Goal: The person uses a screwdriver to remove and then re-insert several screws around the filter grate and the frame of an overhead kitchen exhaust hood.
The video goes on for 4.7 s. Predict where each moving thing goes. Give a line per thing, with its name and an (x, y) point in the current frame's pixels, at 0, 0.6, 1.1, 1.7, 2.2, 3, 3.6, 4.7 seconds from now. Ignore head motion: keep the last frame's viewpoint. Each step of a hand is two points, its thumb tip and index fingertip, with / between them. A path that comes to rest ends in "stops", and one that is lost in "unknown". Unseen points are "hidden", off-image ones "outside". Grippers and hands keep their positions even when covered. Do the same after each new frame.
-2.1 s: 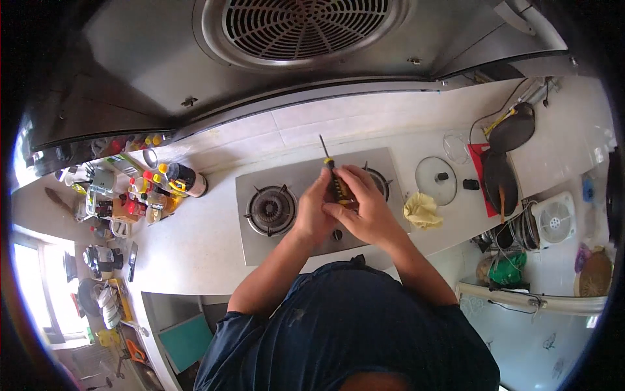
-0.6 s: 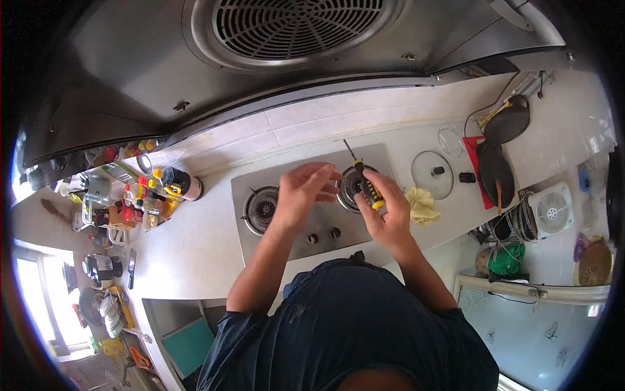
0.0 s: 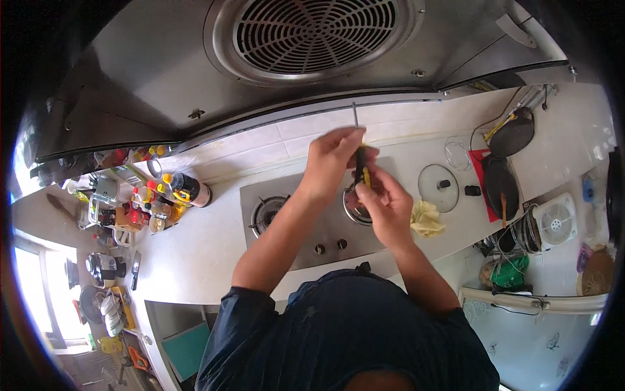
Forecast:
black and yellow screwdriver: (359, 158) (360, 128) (361, 128) (362, 126) (371, 122) (368, 123) (368, 125) (363, 124)
left hand: (357, 134)/(365, 134) (356, 97)/(353, 86) (357, 99)/(353, 85) (354, 95)/(357, 85) (353, 90)/(360, 83) (346, 89)/(351, 84) stops
right hand: (362, 188)/(362, 165) (373, 150)/(362, 136) (370, 153)/(363, 138) (375, 149)/(363, 143) (371, 140)/(382, 129) (364, 141)/(387, 129) (360, 145)/(376, 130) (362, 141)/(374, 128)

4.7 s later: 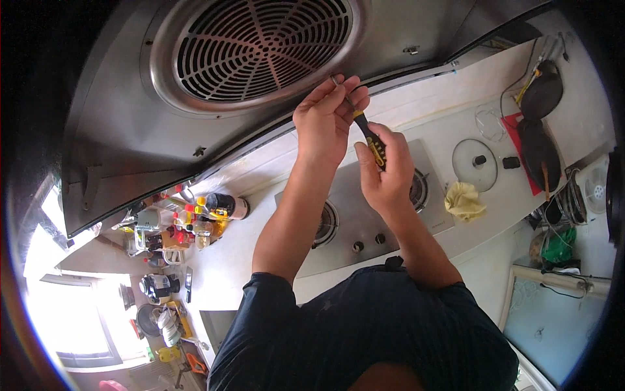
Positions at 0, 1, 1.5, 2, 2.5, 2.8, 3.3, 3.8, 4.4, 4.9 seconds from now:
black and yellow screwdriver: (362, 124) (370, 119) (373, 118) (372, 120) (372, 117) (373, 120) (371, 120) (369, 122) (343, 164) (327, 213)
left hand: (338, 87)/(341, 79) (342, 83)/(349, 77) (345, 80)/(349, 78) (346, 80)/(351, 78) (335, 78)/(349, 75) (336, 79)/(350, 77) (338, 80)/(349, 77) (337, 79)/(348, 77) (316, 129)/(327, 122) (311, 186)/(320, 180)
right hand: (364, 144)/(374, 126) (371, 139)/(385, 114) (373, 137)/(388, 114) (368, 138)/(386, 119) (371, 138)/(388, 117) (373, 139)/(387, 121) (371, 139)/(381, 120) (366, 138)/(377, 120) (381, 118)/(379, 116) (351, 71)/(348, 79)

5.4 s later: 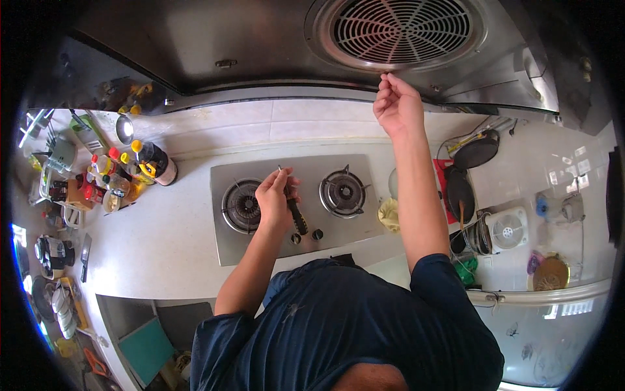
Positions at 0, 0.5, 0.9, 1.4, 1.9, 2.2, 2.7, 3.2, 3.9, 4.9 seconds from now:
black and yellow screwdriver: (292, 203) (297, 207) (297, 210) (340, 174) (396, 123) (394, 121) (394, 120) (391, 120) (396, 119) (400, 131)
left hand: (283, 171)/(291, 170) (291, 175)/(299, 176) (293, 176)/(300, 177) (336, 136)/(344, 132) (389, 86)/(390, 83) (390, 84)/(392, 82) (390, 82)/(393, 82) (390, 85)/(391, 90) (377, 75)/(385, 78) (376, 76)/(380, 77)
right hand: (390, 76)/(386, 77) (388, 75)/(388, 79) (390, 78)/(391, 76) (374, 143)/(357, 152) (394, 137)/(394, 139) (393, 133)/(393, 136) (394, 133)/(395, 134) (391, 135)/(400, 131) (389, 132)/(406, 125) (396, 145)/(411, 140)

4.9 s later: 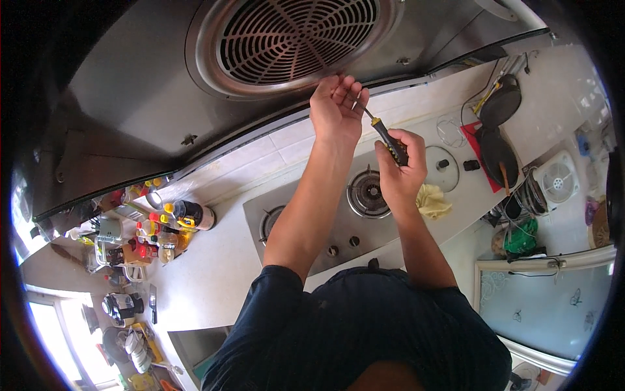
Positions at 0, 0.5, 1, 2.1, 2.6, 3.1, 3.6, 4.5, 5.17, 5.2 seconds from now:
black and yellow screwdriver: (380, 128) (414, 111) (438, 69) (438, 62) stops
left hand: (335, 80)/(339, 80) (349, 83)/(359, 79) (420, 28)/(418, 16) (418, 21)/(420, 15) (416, 19)/(423, 15) (409, 16)/(421, 14) (412, 15)/(418, 25) (414, 17)/(427, 31) stops
right hand: (381, 145)/(394, 133) (412, 131)/(426, 122) (439, 87)/(451, 79) (440, 79)/(451, 65) (447, 72)/(454, 70) (438, 78)/(456, 67) (444, 75)/(488, 65) (441, 84)/(463, 75) (444, 81)/(466, 74) (448, 82)/(471, 75)

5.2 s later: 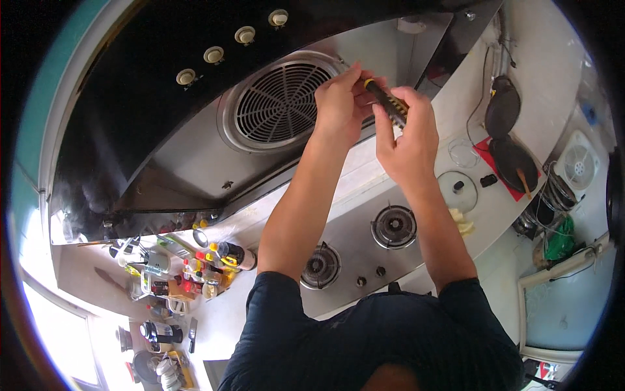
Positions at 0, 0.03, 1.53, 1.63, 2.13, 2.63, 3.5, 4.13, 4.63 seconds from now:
right hand: (377, 106)/(396, 93) (378, 105)/(397, 92) (376, 106)/(396, 86) (378, 105)/(399, 85) (378, 105)/(389, 85) (381, 105)/(390, 83) (383, 108)/(376, 92) (430, 103)/(441, 86) unknown

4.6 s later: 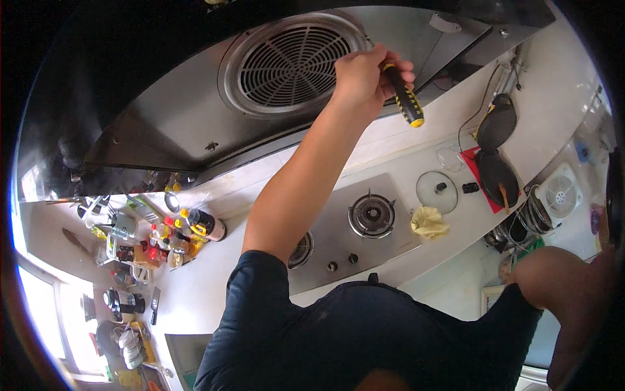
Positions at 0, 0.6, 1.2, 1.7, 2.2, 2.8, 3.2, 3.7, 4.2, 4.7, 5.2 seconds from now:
black and yellow screwdriver: (394, 79) (394, 102) (386, 91) (392, 82) (380, 84) (382, 86) (383, 86) (399, 85) (396, 78) stops
left hand: (378, 45)/(393, 57) (376, 57)/(389, 71) (373, 50)/(385, 62) (378, 50)/(389, 61) (373, 48)/(384, 60) (372, 50)/(386, 62) (367, 51)/(382, 62) (382, 49)/(396, 60) (376, 47)/(390, 57) (376, 47)/(384, 58) (371, 48)/(384, 54)

